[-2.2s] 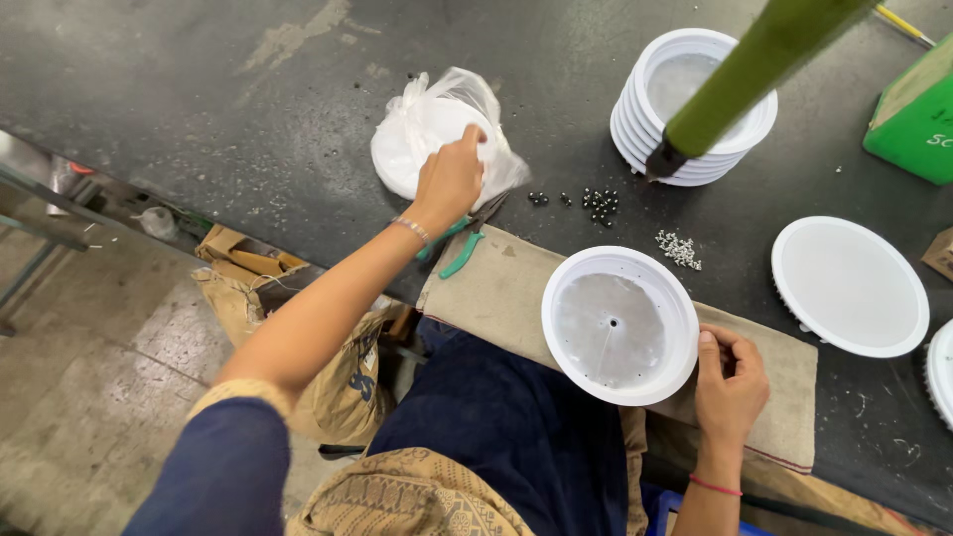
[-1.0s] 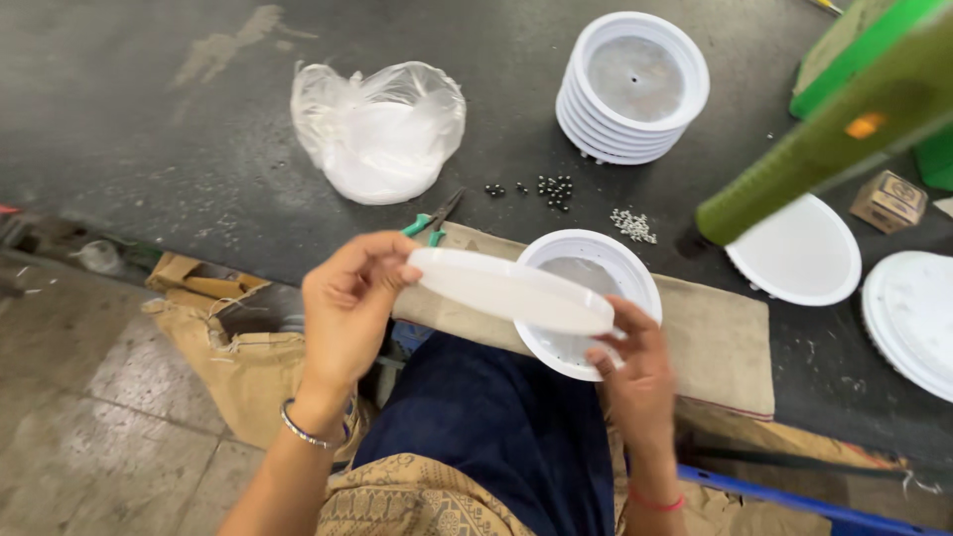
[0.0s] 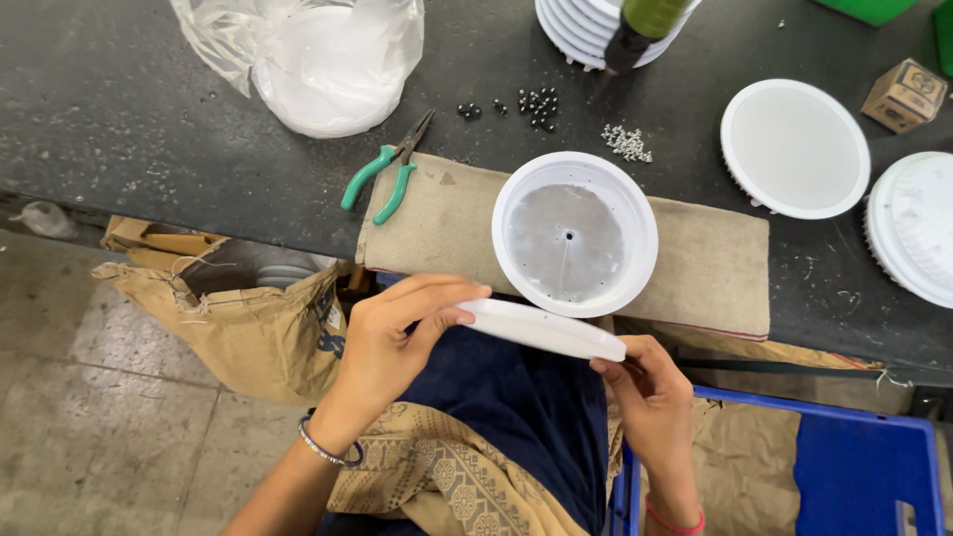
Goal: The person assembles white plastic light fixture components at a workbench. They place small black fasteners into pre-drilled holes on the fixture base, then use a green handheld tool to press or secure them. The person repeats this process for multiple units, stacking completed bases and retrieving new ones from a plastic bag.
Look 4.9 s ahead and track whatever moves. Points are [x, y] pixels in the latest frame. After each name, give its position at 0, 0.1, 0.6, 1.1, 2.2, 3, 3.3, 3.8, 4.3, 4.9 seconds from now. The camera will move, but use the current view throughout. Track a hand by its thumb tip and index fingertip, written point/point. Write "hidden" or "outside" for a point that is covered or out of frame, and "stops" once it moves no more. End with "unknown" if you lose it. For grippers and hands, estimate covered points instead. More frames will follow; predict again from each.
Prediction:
white round diffuser cover: [541, 329] [546, 326] [544, 322] [563, 277] [576, 232] [577, 235] [573, 238] [570, 236] [558, 259] [600, 300]
white round light fixture housing: [573, 234] [573, 234] [573, 234] [573, 234] [573, 234] [573, 234] [573, 234] [573, 234] [564, 258] [622, 275]
left hand: [457, 313]/[472, 284] [462, 312]/[471, 280] [464, 307]/[474, 279] [490, 283]/[489, 231] [524, 256]/[516, 208] [577, 241]/[577, 176] [575, 242]/[574, 180] [526, 166]/[504, 130] [544, 222]/[514, 181] [539, 290]/[580, 265]
right hand: [599, 357]/[601, 342] [605, 358]/[608, 346] [604, 359]/[607, 343] [645, 314]/[648, 295] [640, 278]/[650, 257] [588, 242]/[626, 191] [583, 242]/[615, 192] [637, 300]/[656, 276] [579, 333]/[631, 297] [613, 316]/[673, 257]

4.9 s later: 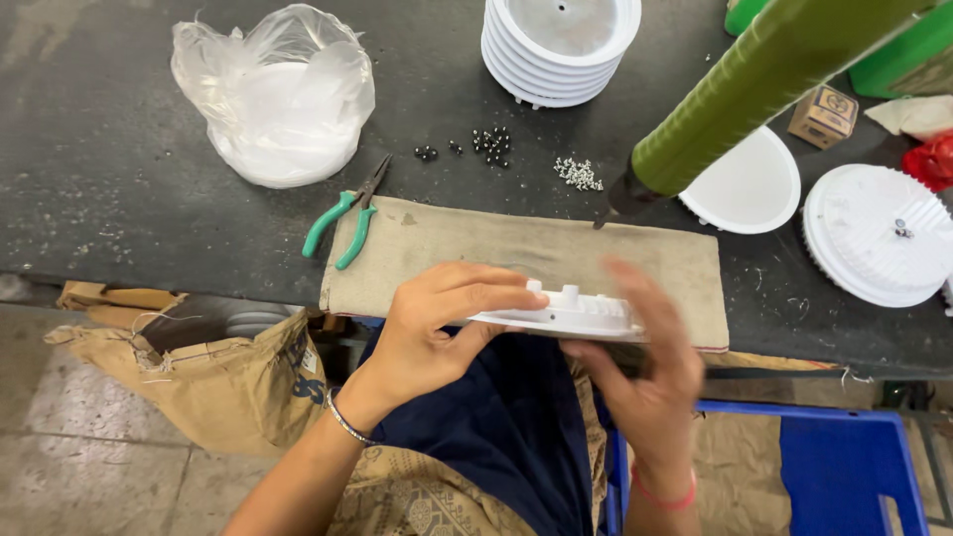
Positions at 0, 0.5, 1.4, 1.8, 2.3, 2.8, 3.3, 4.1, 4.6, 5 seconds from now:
white round diffuser cover: [558, 331] [519, 367] [518, 375] [519, 378] [517, 376] [518, 377] [489, 365] [492, 363] [482, 359] [478, 356]
white round light fixture housing: [563, 313] [516, 327] [514, 332] [515, 334] [512, 332] [513, 332] [500, 331] [505, 328] [495, 323] [491, 322]
left hand: [500, 325]/[534, 299] [499, 360]/[515, 345] [504, 374]/[510, 354] [502, 379]/[511, 356] [502, 376]/[510, 356] [499, 376]/[510, 357] [447, 359]/[472, 344] [453, 359]/[479, 339] [435, 347]/[467, 337] [439, 346]/[460, 333]
right hand: [574, 344]/[621, 285] [544, 367]/[545, 334] [540, 372]/[542, 341] [533, 373]/[540, 343] [530, 375]/[541, 344] [527, 378]/[540, 346] [523, 372]/[529, 345] stops

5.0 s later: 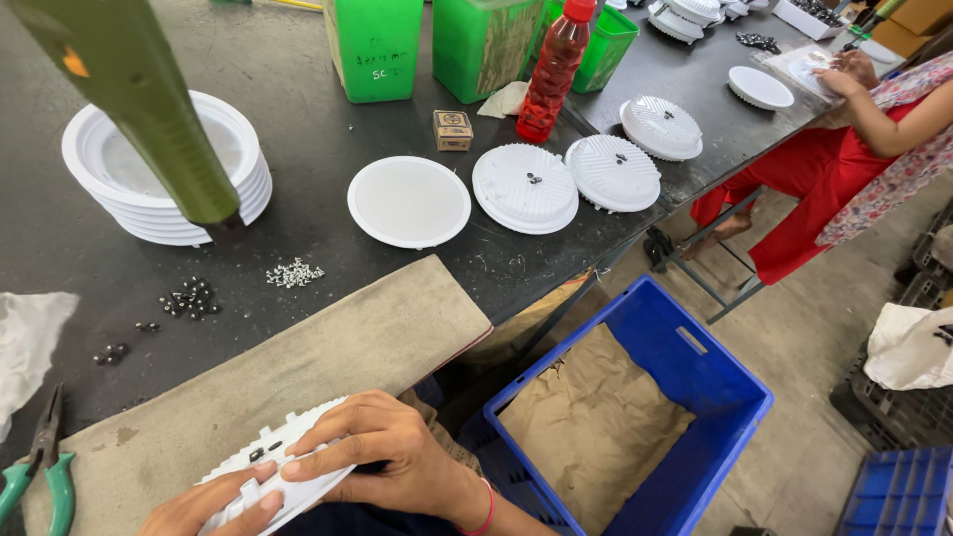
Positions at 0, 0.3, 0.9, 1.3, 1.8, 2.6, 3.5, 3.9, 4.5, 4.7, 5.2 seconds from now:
white round diffuser cover: [292, 505] [244, 458] [226, 458] [235, 459] [236, 443] [247, 457] [252, 457] [256, 458] [259, 446] [260, 447] [259, 457]
white round light fixture housing: [277, 466] [223, 435] [207, 429] [217, 430] [214, 416] [229, 435] [237, 441] [244, 442] [243, 431] [247, 432] [245, 442]
left hand: [268, 520]/[280, 489] [192, 482]/[169, 462] [181, 489]/[149, 481] [198, 481]/[170, 475] [196, 464]/[168, 454] [213, 484]/[186, 475] [218, 495]/[200, 478] [220, 494]/[202, 477] [228, 483]/[213, 464] [230, 479]/[213, 466] [235, 482]/[222, 465]
right hand: [309, 504]/[293, 474] [298, 458]/[344, 334] [271, 454]/[321, 346] [273, 446]/[315, 365] [289, 424]/[314, 381] [291, 424]/[318, 386] [293, 425]/[319, 388] stops

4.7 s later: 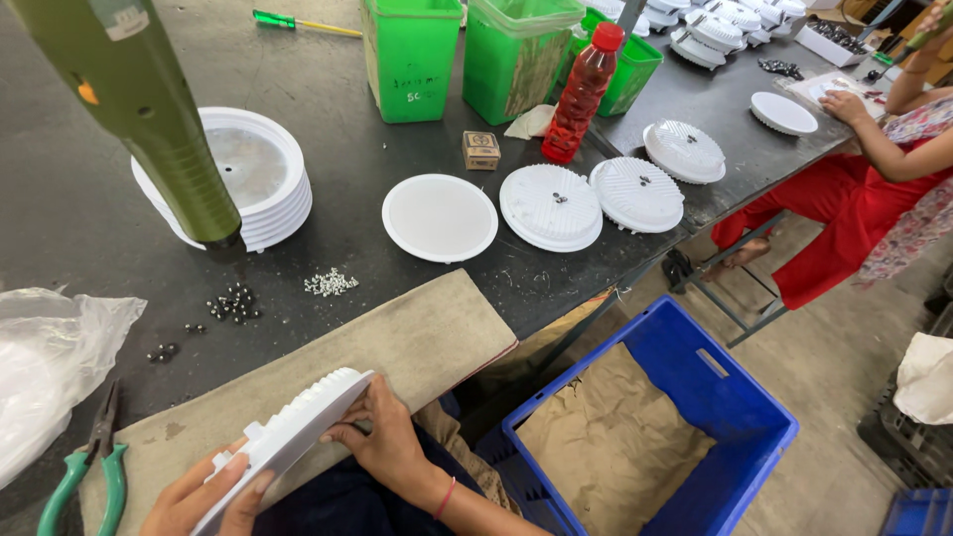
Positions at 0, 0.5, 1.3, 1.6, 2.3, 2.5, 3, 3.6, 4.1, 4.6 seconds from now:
white round diffuser cover: [293, 448] [293, 457] [345, 452] [347, 473] [345, 453] [339, 446] [345, 456] [343, 458] [343, 453] [338, 460]
white round light fixture housing: [281, 433] [281, 442] [323, 429] [329, 439] [332, 427] [323, 427] [327, 432] [326, 434] stops
small silver screw: hidden hidden hidden hidden hidden hidden hidden hidden [352, 278] [394, 350]
left hand: [263, 479]/[248, 465] [271, 480]/[260, 463] [321, 471]/[318, 442] [320, 496]/[320, 461] [304, 484]/[297, 455] [312, 469]/[301, 439] [325, 475]/[319, 445] [325, 477]/[316, 449] [324, 475]/[320, 446] [327, 471]/[306, 441]
right hand: [323, 431]/[351, 391] [329, 432]/[355, 390] [405, 337]/[407, 328] [458, 259]/[456, 295] [414, 274]/[418, 302] [413, 277]/[423, 305] [367, 272]/[367, 266] [366, 277]/[368, 273] [355, 277]/[354, 272] [405, 342]/[396, 327]

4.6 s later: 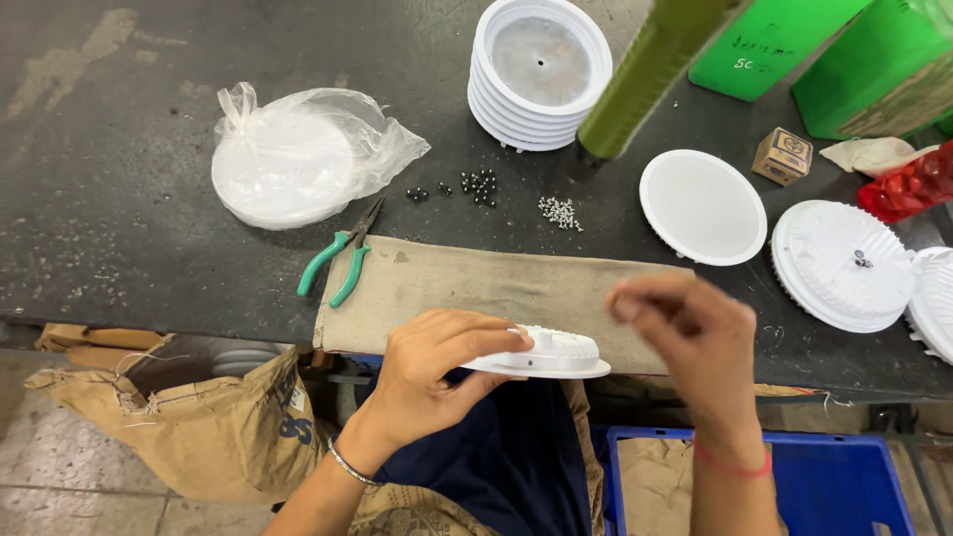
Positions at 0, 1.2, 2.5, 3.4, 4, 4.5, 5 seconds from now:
white round diffuser cover: [532, 374] [521, 380] [537, 365] [530, 363] [531, 348] [534, 351] [480, 285]
white round light fixture housing: [532, 351] [516, 359] [535, 344] [529, 344] [525, 331] [533, 335] [480, 285]
green electric screwdriver: [649, 71] [649, 71] [818, 348] [804, 294] [786, 251] [819, 189] [653, 63]
small silver screw: [612, 310] [531, 370] [536, 354] [537, 353] [537, 338] hidden hidden
left hand: [515, 374]/[519, 341] [513, 381]/[510, 333] [516, 367]/[511, 327] [511, 368]/[513, 325] [520, 352]/[519, 311] [507, 362]/[522, 329] [405, 288]/[385, 256]
right hand: [627, 310]/[628, 291] [554, 382]/[536, 366] [826, 289]/[787, 319] [731, 255]/[710, 292] [661, 240]/[669, 276] [687, 195]/[701, 204] [538, 351]/[549, 303]

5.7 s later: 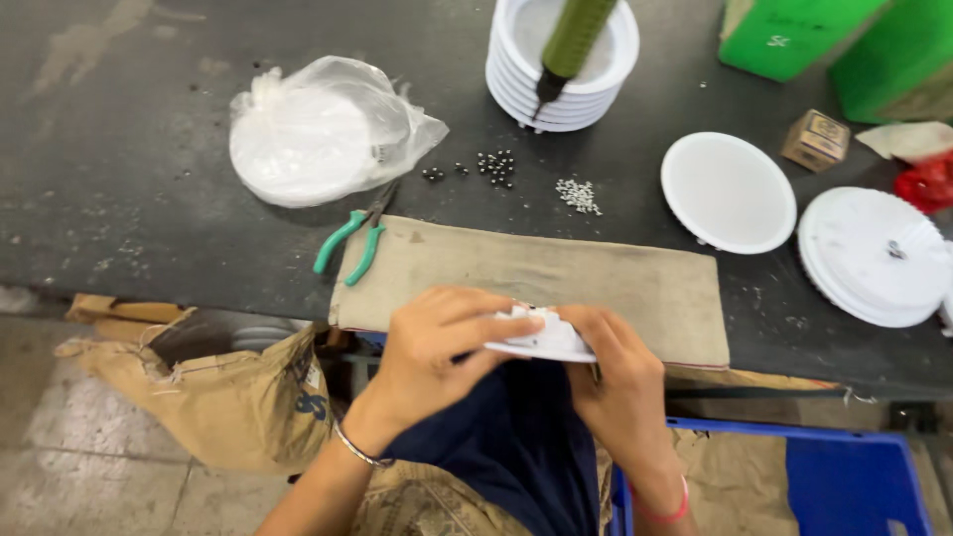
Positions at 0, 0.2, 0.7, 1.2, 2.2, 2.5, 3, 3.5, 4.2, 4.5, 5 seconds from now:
white round diffuser cover: [533, 354] [528, 372] [524, 388] [526, 384] [529, 380] [519, 377] [521, 376] [529, 359] [534, 345] stops
white round light fixture housing: [532, 332] [521, 337] [517, 345] [521, 344] [525, 341] [519, 344] [521, 344] [532, 336] [537, 326] stops
green electric screwdriver: [576, 37] [576, 37] [576, 37] [576, 37] [576, 37] [576, 37] [576, 37] [576, 37] [840, 171] [839, 318] [823, 294]
small silver screw: hidden hidden hidden hidden [558, 353] [532, 365] [534, 365] [532, 348] [538, 334] stops
left hand: [513, 346]/[538, 319] [496, 361]/[528, 344] [475, 367]/[509, 356] [480, 367]/[517, 356] [496, 369]/[525, 351] [500, 366]/[516, 337] [503, 366]/[520, 334] [518, 359]/[520, 316] [518, 350]/[522, 309] [516, 348]/[530, 315] [518, 348]/[531, 318]
right hand: [570, 341]/[558, 306] [567, 357]/[554, 322] [802, 369]/[781, 350] [606, 215]/[610, 209] [579, 360]/[571, 342] [561, 375]/[541, 353] [563, 373]/[543, 351] [677, 203]/[732, 160] [796, 150]/[752, 222] [821, 278]/[755, 323] [772, 264]/[731, 311]

